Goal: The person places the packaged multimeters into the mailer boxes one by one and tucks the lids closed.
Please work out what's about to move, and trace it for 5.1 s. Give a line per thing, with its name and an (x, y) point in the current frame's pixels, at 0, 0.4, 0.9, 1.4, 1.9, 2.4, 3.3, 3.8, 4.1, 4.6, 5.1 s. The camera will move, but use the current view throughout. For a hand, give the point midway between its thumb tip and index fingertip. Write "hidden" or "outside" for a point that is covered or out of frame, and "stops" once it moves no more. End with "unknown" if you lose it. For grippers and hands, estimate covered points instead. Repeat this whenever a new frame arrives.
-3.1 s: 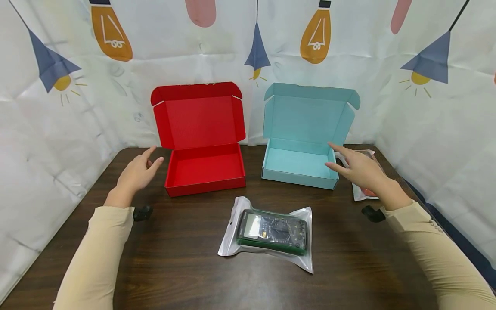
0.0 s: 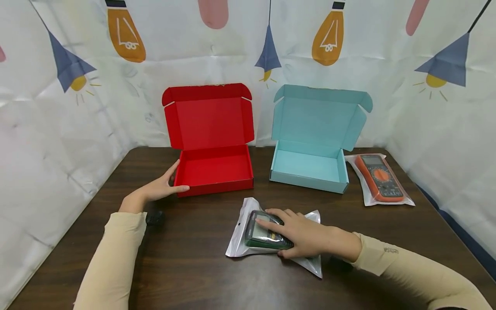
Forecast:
green multimeter in plastic pouch: (279, 235) (281, 225) (278, 203) (270, 189) (256, 176) (245, 166) (228, 158) (218, 160) (215, 158) (213, 163) (213, 169)
right hand: (259, 239) (262, 230) (262, 208) (254, 193) (241, 178) (231, 169) (213, 161) (202, 163) (199, 163) (195, 170) (197, 176)

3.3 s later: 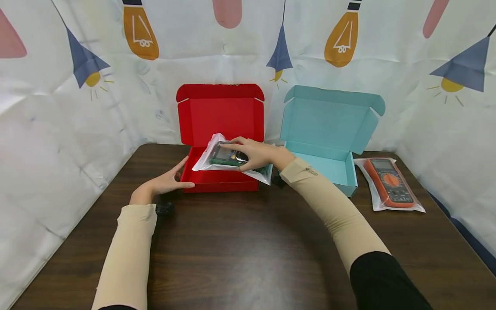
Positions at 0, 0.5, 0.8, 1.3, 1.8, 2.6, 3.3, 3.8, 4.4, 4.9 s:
green multimeter in plastic pouch: (236, 158) (227, 159) (224, 157) (222, 162) (222, 167) (222, 170) stops
left hand: (181, 170) (181, 170) (181, 170) (181, 170) (181, 170) (181, 170) (181, 170) (181, 170) (176, 150) (169, 126)
right hand: (222, 159) (211, 162) (208, 161) (204, 168) (205, 174) (207, 175) (213, 174) (223, 166) (248, 139) (256, 129)

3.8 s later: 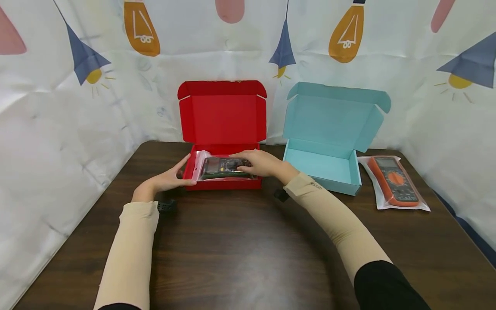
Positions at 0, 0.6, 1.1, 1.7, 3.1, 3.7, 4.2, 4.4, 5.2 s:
red mailer box: (223, 145) (223, 145) (223, 144) (222, 145) (220, 153) (222, 157) (222, 158) stops
left hand: (183, 168) (177, 148) (170, 124) (168, 126) (169, 141) (176, 147) (178, 154) (177, 156) (163, 143)
right hand: (225, 165) (251, 137) (258, 127) (254, 129) (250, 149) (249, 153) (249, 157) (250, 157) (253, 142)

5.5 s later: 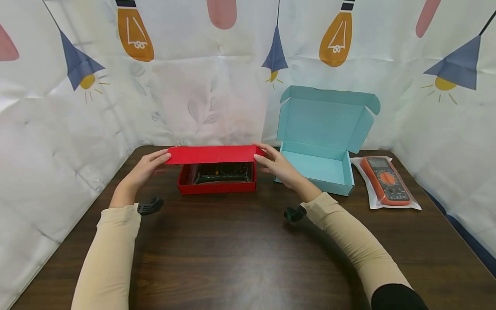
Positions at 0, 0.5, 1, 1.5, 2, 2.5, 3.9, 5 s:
left hand: (160, 152) (167, 158) (167, 164) (169, 170) (173, 176) (183, 169) (194, 171) (173, 185)
right hand: (245, 150) (243, 158) (242, 165) (242, 171) (244, 176) (250, 184) (244, 183) (242, 181)

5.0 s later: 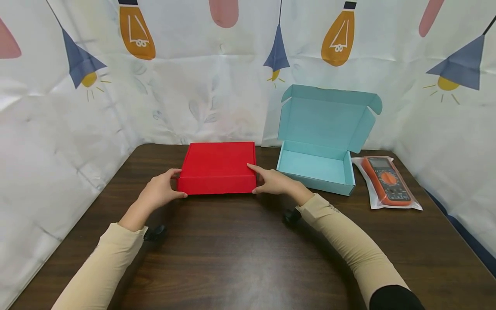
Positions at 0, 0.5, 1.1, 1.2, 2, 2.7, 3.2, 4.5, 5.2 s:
left hand: (174, 184) (174, 184) (173, 183) (173, 183) (176, 183) (182, 178) (192, 176) (197, 169) (198, 170)
right hand: (243, 180) (243, 180) (243, 180) (242, 180) (242, 180) (241, 180) (236, 178) (230, 173) (232, 174)

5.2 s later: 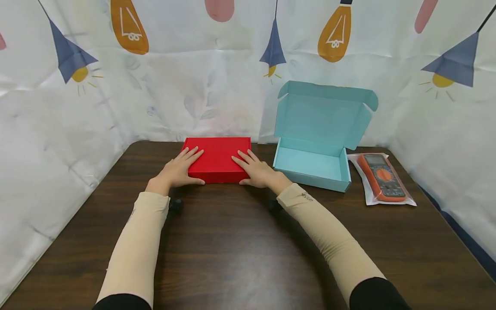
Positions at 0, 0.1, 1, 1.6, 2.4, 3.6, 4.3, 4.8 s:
orange multimeter in plastic pouch: (381, 177) (381, 177) (381, 177) (381, 177) (379, 177) (383, 176) (391, 173) (382, 172)
left hand: (193, 167) (194, 166) (218, 146) (257, 142) (271, 151) (273, 159) stops
right hand: (228, 172) (230, 173) (272, 170) (329, 154) (363, 162) (371, 165) (378, 161) (365, 160)

